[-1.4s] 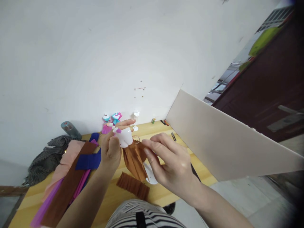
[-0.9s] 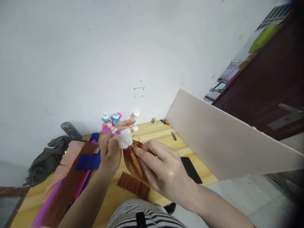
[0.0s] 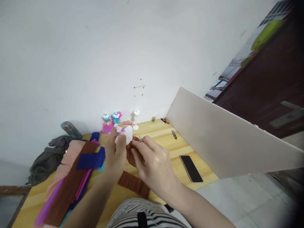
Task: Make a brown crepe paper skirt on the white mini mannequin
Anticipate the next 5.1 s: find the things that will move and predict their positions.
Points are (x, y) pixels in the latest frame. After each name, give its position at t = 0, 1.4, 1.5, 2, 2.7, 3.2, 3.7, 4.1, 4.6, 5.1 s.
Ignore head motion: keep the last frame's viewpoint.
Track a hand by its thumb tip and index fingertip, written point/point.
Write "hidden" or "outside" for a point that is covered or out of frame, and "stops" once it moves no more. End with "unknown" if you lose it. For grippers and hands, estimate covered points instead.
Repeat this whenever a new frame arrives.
right hand: (136, 148)/(132, 148) (131, 155)/(127, 149) (131, 155)/(126, 149) (131, 157)/(125, 146) (130, 159)/(125, 148) (131, 160)/(125, 148) (133, 155)/(129, 147) (139, 150)/(132, 143) (141, 148)/(137, 148) (136, 145)/(137, 150)

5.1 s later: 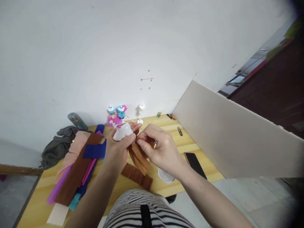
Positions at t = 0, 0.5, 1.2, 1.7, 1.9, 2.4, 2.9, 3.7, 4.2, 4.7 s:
left hand: (137, 134)/(133, 125) (139, 140)/(136, 125) (135, 145)/(134, 126) (138, 145)/(137, 133) (137, 146)/(136, 133) (135, 146)/(135, 126) (131, 138)/(133, 123) (129, 140)/(131, 125) (130, 141)/(132, 125) (131, 137)/(132, 125)
right hand: (142, 139)/(144, 145) (140, 140)/(142, 142) (142, 136)/(144, 147) (142, 135)/(142, 146) (144, 134)/(140, 139) (144, 133)/(142, 139) (141, 148)/(139, 153) (139, 146)/(139, 152) (139, 144)/(140, 149) (139, 143)/(143, 146)

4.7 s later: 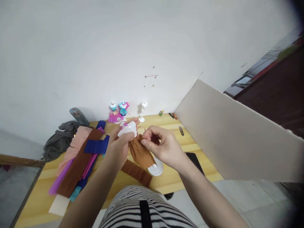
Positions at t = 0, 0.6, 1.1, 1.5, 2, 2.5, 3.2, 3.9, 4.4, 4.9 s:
white mini mannequin with brown crepe skirt: (140, 151) (141, 152) (143, 152) (145, 155) (147, 156) (147, 158) (148, 156) (139, 145) (145, 139) (155, 125)
left hand: (134, 134)/(136, 122) (136, 135)/(138, 121) (138, 137)/(140, 123) (136, 139)/(141, 126) (133, 140)/(142, 131) (136, 142)/(146, 132) (138, 140)/(147, 129) (135, 125)/(142, 119) (125, 110)/(132, 112) (126, 127)/(131, 129)
right hand: (142, 141)/(146, 144) (144, 140)/(146, 145) (144, 139)/(148, 142) (146, 141)/(157, 139) (151, 143)/(154, 147) (152, 144)/(147, 148) (160, 146)/(151, 145) (145, 165)/(148, 167) (148, 160)/(143, 162) (160, 148)/(152, 147)

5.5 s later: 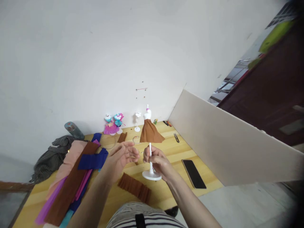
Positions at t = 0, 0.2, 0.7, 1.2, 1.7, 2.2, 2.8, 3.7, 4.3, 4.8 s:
white mini mannequin with brown crepe skirt: (150, 134) (152, 132) (154, 133) (143, 134) (135, 136) (136, 136) (135, 138) (130, 137) (125, 138) (121, 137)
left hand: (127, 146)/(133, 146) (131, 150)/(137, 147) (130, 150)/(133, 142) (128, 150)/(129, 145) (122, 144)/(123, 138) (126, 146)/(127, 142) (126, 146)/(130, 137) (127, 150)/(130, 153) (129, 153)/(128, 149) (128, 148)/(128, 149)
right hand: (147, 159)/(148, 156) (144, 152)/(143, 149) (136, 148)/(139, 149) (129, 153)/(131, 154) (123, 156)/(126, 157) (123, 156)/(128, 154) (125, 159)/(129, 152) (125, 157)/(125, 155) (120, 160)/(119, 160) (127, 163)/(126, 166)

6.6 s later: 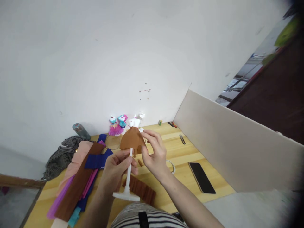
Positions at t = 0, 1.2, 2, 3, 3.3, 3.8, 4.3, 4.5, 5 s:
white mini mannequin with brown crepe skirt: (133, 141) (121, 136) (116, 144) (116, 149) (115, 148) (123, 140) (137, 131) (141, 128) (143, 124)
blue-handled thread snips: (158, 152) (158, 152) (158, 152) (159, 149) (159, 148) (152, 155) (164, 149) (171, 144) (168, 138)
left hand: (134, 157)/(133, 153) (127, 150)/(126, 149) (120, 154)/(118, 157) (121, 158)/(121, 160) (119, 157)/(121, 160) (124, 153)/(127, 154) (140, 142)/(139, 146) (143, 139)/(142, 144) (146, 135)/(144, 138)
right hand: (146, 144)/(140, 133) (144, 169)/(140, 166) (162, 180)/(162, 188) (163, 156)/(160, 150) (162, 155)/(160, 153) (152, 163)/(151, 162) (166, 152)/(158, 156) (173, 150)/(164, 156) (169, 138)/(165, 150)

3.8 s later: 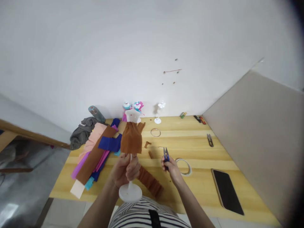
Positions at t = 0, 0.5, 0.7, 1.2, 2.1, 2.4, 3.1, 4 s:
white mini mannequin with brown crepe skirt: (132, 139) (151, 133) (158, 130) (163, 127) (172, 130) (172, 130) (174, 132) (176, 134)
blue-handled thread snips: (166, 158) (195, 179) (215, 186) (205, 173) (197, 158) (196, 158) (199, 161) (205, 167)
left hand: (131, 157)/(134, 159) (153, 151)/(152, 154) (159, 149)/(156, 152) (164, 146)/(161, 148) (174, 151)/(170, 153) (173, 150)/(169, 153) (175, 151)/(170, 154) (177, 154)/(171, 156)
right hand: (164, 162)/(163, 160) (191, 168)/(176, 167) (208, 177)/(187, 175) (210, 165)/(192, 172) (205, 156)/(194, 168) (200, 154)/(191, 167) (199, 156)/(192, 168) (206, 163)/(198, 172)

